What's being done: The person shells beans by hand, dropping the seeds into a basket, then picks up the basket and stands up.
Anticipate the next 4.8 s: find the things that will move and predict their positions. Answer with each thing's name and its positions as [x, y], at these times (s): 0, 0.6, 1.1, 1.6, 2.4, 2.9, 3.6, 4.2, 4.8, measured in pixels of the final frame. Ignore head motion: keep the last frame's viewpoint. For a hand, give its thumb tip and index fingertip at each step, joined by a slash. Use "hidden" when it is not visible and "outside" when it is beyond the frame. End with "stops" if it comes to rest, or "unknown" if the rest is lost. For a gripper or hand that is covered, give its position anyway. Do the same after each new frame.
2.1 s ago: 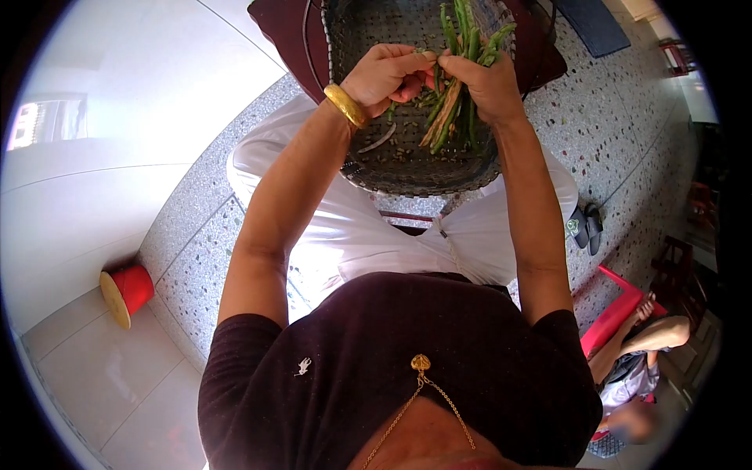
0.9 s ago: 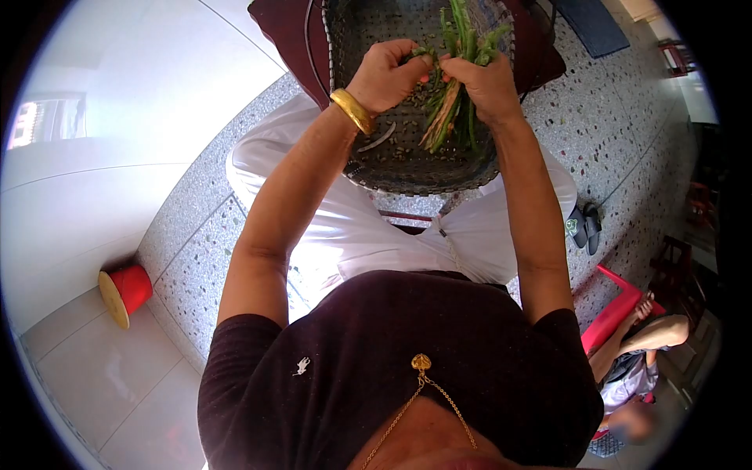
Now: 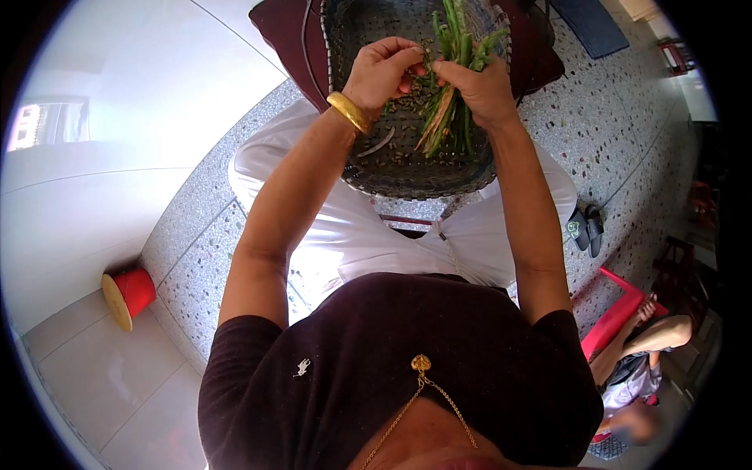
left hand: [419, 52]/[422, 54] [407, 43]/[415, 50] [425, 70]/[428, 61] [426, 74]/[424, 67] [429, 78]/[422, 75] [433, 81]/[426, 80] [436, 74]/[439, 76] [433, 69]/[435, 78] [427, 66]/[434, 74]
right hand: [440, 64]/[442, 63] [437, 68]/[439, 66] [455, 48]/[456, 44] [442, 62]/[444, 53] [453, 55]/[454, 47] [445, 58]/[449, 51] [453, 56]/[454, 50] [446, 66]/[444, 62] [450, 60]/[448, 53]

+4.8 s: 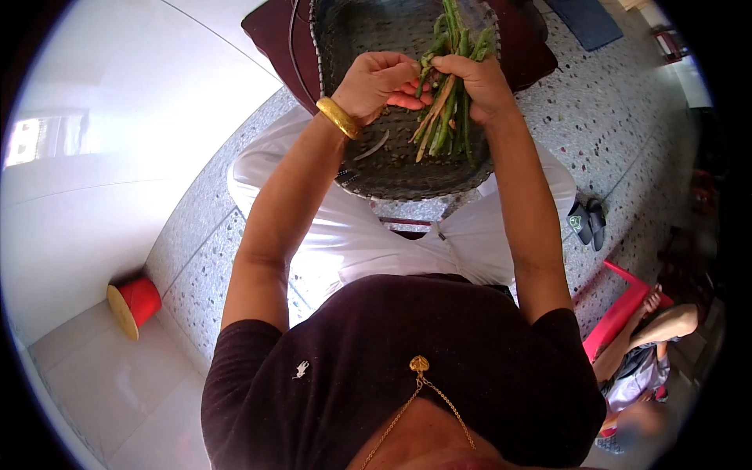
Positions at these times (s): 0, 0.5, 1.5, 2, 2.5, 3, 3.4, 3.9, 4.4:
bunch of green bean pods: [451, 85] [437, 94] [439, 105] [446, 102] [449, 103] [452, 103] [460, 93] [463, 93] [471, 88]
left hand: [416, 67]/[424, 74] [410, 72]/[412, 75] [425, 78]/[426, 76] [420, 76]/[420, 75] [411, 69]/[421, 63] [417, 57]/[419, 70] [432, 88]/[435, 90] [408, 85]/[417, 89] [428, 80]/[427, 87]
right hand: [439, 60]/[437, 53] [427, 83]/[430, 64] [423, 99]/[438, 83] [429, 101]/[439, 78] [439, 94]/[431, 76] [437, 86]/[434, 71] [446, 74]/[446, 69] [454, 65]/[455, 67] [469, 56]/[466, 54]

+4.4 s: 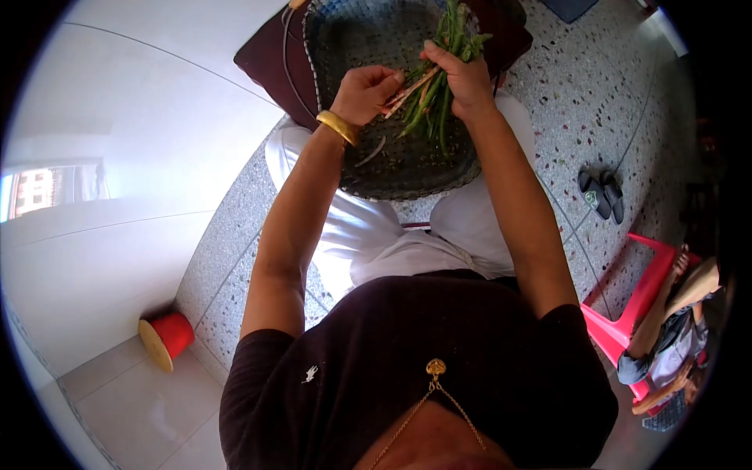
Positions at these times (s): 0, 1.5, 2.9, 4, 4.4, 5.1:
bunch of green bean pods: [441, 75] [425, 85] [418, 82] [424, 103] [419, 102] [459, 155]
left hand: [401, 78]/[402, 84] [397, 76]/[399, 71] [395, 86]/[400, 83] [388, 100]/[378, 103] [387, 104]/[387, 77] unknown
right hand: [429, 46]/[429, 45] [407, 69]/[409, 65] [407, 80]/[409, 69] [408, 84]/[406, 80] [395, 71]/[394, 65] unknown

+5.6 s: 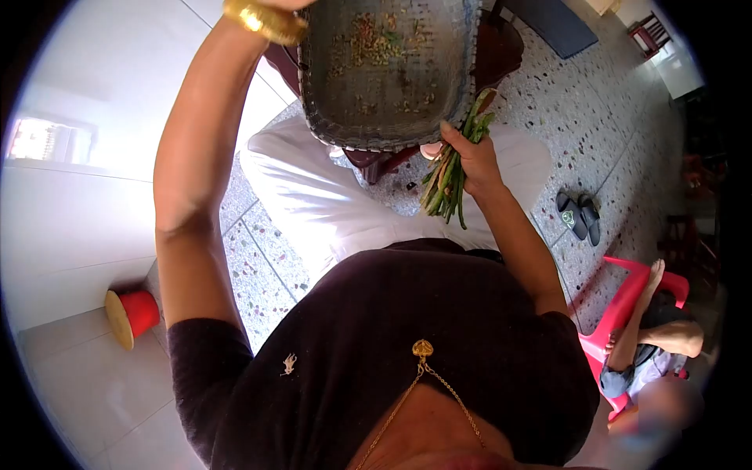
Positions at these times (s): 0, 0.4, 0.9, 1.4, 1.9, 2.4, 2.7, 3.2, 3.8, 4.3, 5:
bunch of green bean pods: [458, 159] [461, 121] [454, 123] [447, 117] [439, 111] [438, 109] [438, 108] [442, 111] [440, 77] [429, 72] [414, 79]
woven basket with handle: [388, 59] [387, 28] [369, 58] [371, 75] [373, 86] [372, 89] [371, 89] [372, 84] [355, 74] stops
right hand: [445, 126]/[445, 124] [447, 82]/[453, 77] [442, 92]/[446, 89] unknown

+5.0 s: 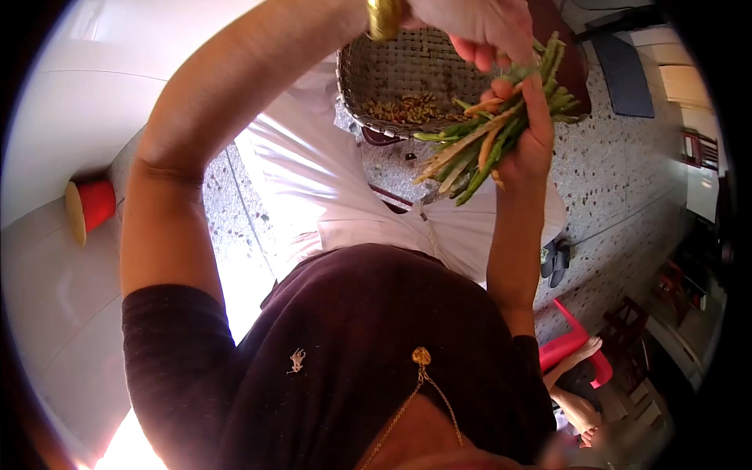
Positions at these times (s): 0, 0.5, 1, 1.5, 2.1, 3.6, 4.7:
bunch of green bean pods: [505, 120] [489, 146] [501, 112] [606, 160] [690, 251] [660, 408] hidden
woven basket with handle: [423, 68] [423, 68] [440, 22] [475, 23] outside [549, 64] [711, 151]
left hand: [525, 51]/[510, 57] [545, 116]/[539, 113] unknown
right hand: [537, 83]/[516, 77] [566, 105]/[532, 68] [550, 76]/[534, 87] [632, 144]/[626, 151] [711, 238]/[706, 243] [670, 398]/[670, 395] unknown

